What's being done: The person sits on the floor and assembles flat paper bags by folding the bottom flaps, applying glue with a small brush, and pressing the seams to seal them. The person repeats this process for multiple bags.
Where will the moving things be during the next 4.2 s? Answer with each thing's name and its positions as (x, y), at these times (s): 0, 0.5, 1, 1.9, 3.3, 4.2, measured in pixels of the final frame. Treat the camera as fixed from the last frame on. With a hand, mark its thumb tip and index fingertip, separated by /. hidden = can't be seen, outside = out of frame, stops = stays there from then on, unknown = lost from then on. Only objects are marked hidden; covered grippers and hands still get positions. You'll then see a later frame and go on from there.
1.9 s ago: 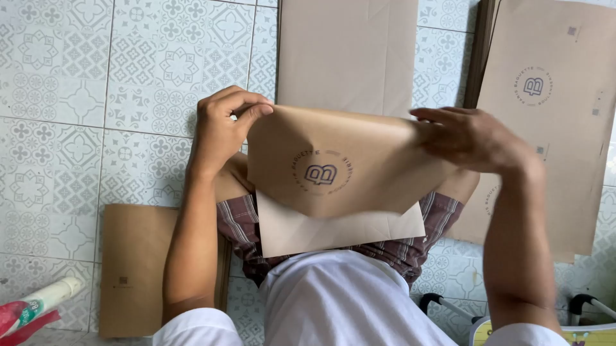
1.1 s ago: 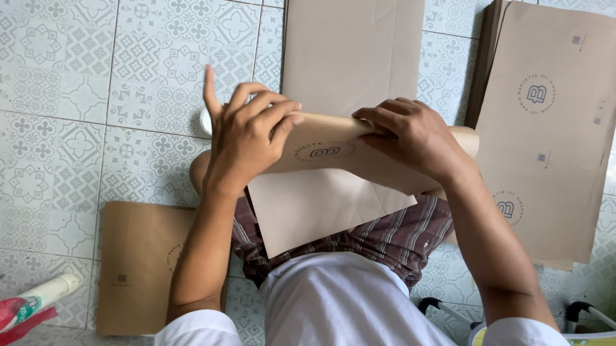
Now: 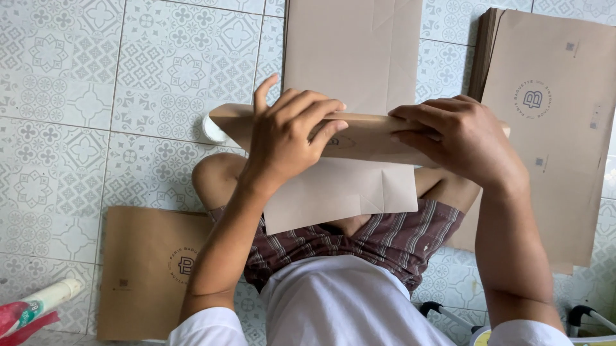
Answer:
brown paper bag sheet with logo: (354, 154) (354, 157) (350, 153) (345, 160) (354, 141) (354, 113)
left hand: (347, 122)/(338, 109) (355, 116)/(360, 110) (334, 118)/(334, 112) (296, 108)/(295, 107) (244, 85)/(247, 89) (264, 54)/(269, 30)
right hand: (398, 134)/(397, 114) (384, 117)/(378, 111) (406, 113)/(404, 113) (327, 117)/(327, 117) (476, 102)/(475, 106) (480, 54)/(470, 48)

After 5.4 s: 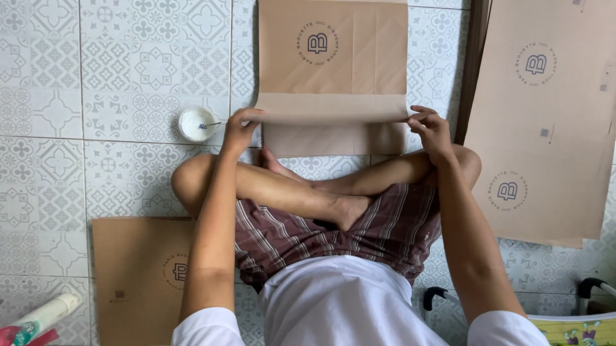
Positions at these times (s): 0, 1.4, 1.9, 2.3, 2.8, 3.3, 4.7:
left hand: (263, 115)/(265, 113) (277, 120)/(272, 127) (287, 125)/(283, 130) (284, 129)/(277, 124) (281, 126)/(273, 118) (275, 124)/(264, 112) (271, 118)/(248, 108)
right hand: (406, 119)/(408, 123) (365, 108)/(347, 93) (287, 125)/(290, 131) (284, 122)/(290, 133) (281, 127)/(289, 136) (309, 112)/(320, 121) (403, 104)/(406, 110)

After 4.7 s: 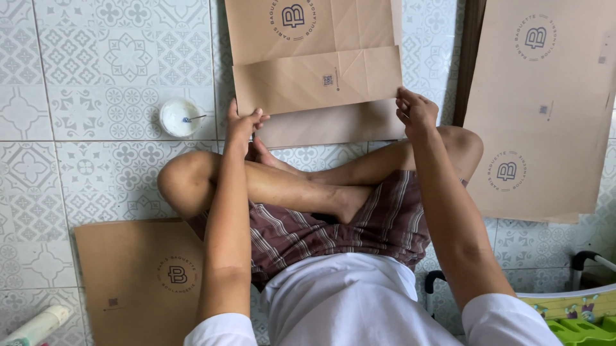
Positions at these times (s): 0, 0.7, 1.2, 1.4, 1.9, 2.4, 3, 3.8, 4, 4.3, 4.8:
brown paper bag sheet with logo: (316, 50) (315, 59) (326, 57) (326, 57) (333, 47) (328, 49) (320, 38) (320, 38) (320, 38) (320, 38) (331, 44)
small glue brush: (195, 117) (195, 117) (195, 117) (195, 117) (195, 117) (195, 117) (195, 117) (194, 108) (199, 108) (223, 95) (336, 110)
left hand: (260, 108)/(234, 98) (281, 119)/(276, 95) (265, 116)/(253, 93) (265, 115)/(248, 94) (241, 86)/(260, 95) (268, 120)/(267, 115) (170, 140)/(160, 128) (163, 129)/(156, 120) (160, 130)/(154, 116) (189, 118)/(195, 115) (279, 120)/(276, 102)
right hand: (399, 87)/(403, 93) (353, 130)/(347, 106) (377, 107)/(380, 85) (402, 102)/(421, 82) (436, 76)/(411, 89) (390, 107)/(389, 92) (207, 118)/(209, 96) (208, 108)/(211, 110) (212, 109)/(215, 111) (238, 102)/(238, 107) (343, 123)/(340, 128)

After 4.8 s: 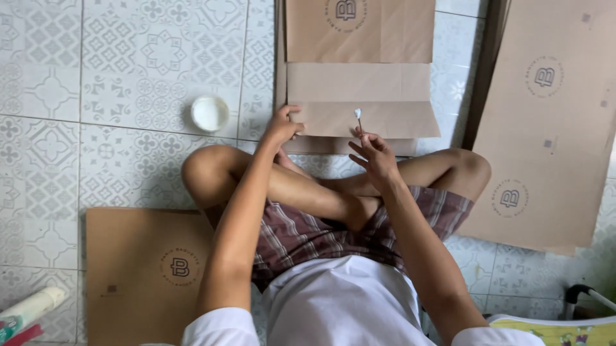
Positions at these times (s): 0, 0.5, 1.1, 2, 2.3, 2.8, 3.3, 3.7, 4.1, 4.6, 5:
brown paper bag sheet with logo: (359, 62) (364, 116) (360, 130) (358, 124) (357, 123) (357, 120) (379, 123) (376, 138) stops
small glue brush: (359, 122) (392, 175) (397, 188) (344, 155) (312, 155) (320, 152) (445, 153) (452, 157) (462, 153) (450, 151) (425, 153)
left hand: (301, 127)/(299, 109) (293, 114)/(264, 116) (301, 133)/(289, 115) (302, 113)/(293, 107) (299, 115)/(292, 108) (294, 114)/(287, 106) (292, 115)/(287, 103) (309, 122)/(305, 110) (303, 123)/(301, 113) (303, 123)/(302, 113) (308, 121)/(306, 111)
right hand: (365, 135)/(361, 140) (400, 182)/(397, 182) (410, 199)/(406, 199) (362, 167)/(356, 161) (328, 162)/(324, 159) (336, 162)/(330, 157) (459, 173)/(453, 168) (464, 175)/(457, 170) (472, 173)/(466, 166) (461, 168)/(455, 162) (436, 170)/(432, 165)

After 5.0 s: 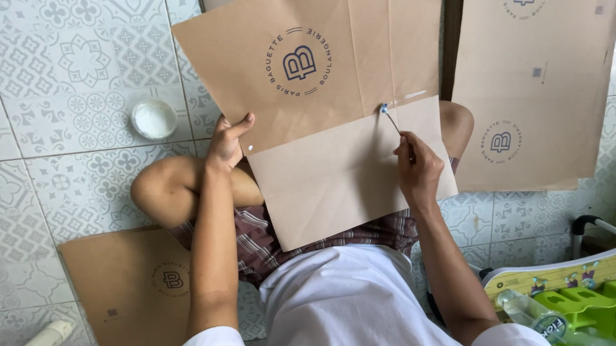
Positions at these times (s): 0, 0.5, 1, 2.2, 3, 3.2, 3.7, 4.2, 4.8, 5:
small glue brush: (392, 121) (352, 132) (301, 148) (357, 125) (397, 108) (426, 98) (402, 106) (440, 89) (414, 103) (377, 119)
right hand: (406, 139)/(402, 133) (367, 148)/(363, 143) (320, 163)/(314, 156) (371, 142)/(368, 136) (407, 129)/(405, 122) (436, 119)/(434, 113) (413, 126)/(412, 119) (455, 106)/(449, 101) (424, 122)/(422, 117) (390, 137)/(387, 131)

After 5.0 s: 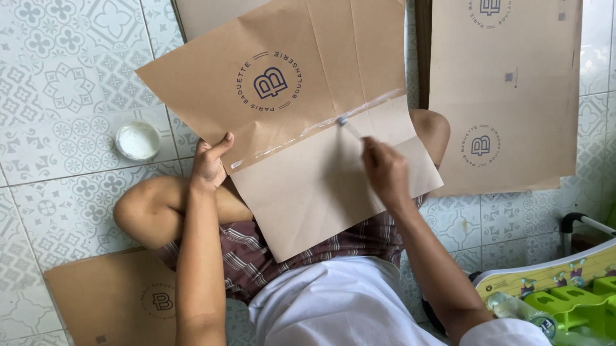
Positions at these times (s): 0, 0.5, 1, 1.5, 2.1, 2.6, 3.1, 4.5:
small glue brush: (352, 131) (360, 121) (367, 115) (349, 119) (299, 148) (300, 146) (349, 115) (389, 90)
left hand: (230, 133)/(225, 121) (232, 133)/(226, 122) (233, 131)/(228, 119) (240, 131)/(239, 123) (239, 129)/(240, 122) (237, 129)/(236, 120) stops
right hand: (366, 147)/(363, 141) (374, 137)/(371, 129) (378, 135)/(374, 127) (363, 134)/(359, 129) (313, 165)/(309, 157) (316, 161)/(312, 154) (362, 130)/(358, 124) (403, 102)/(400, 97)

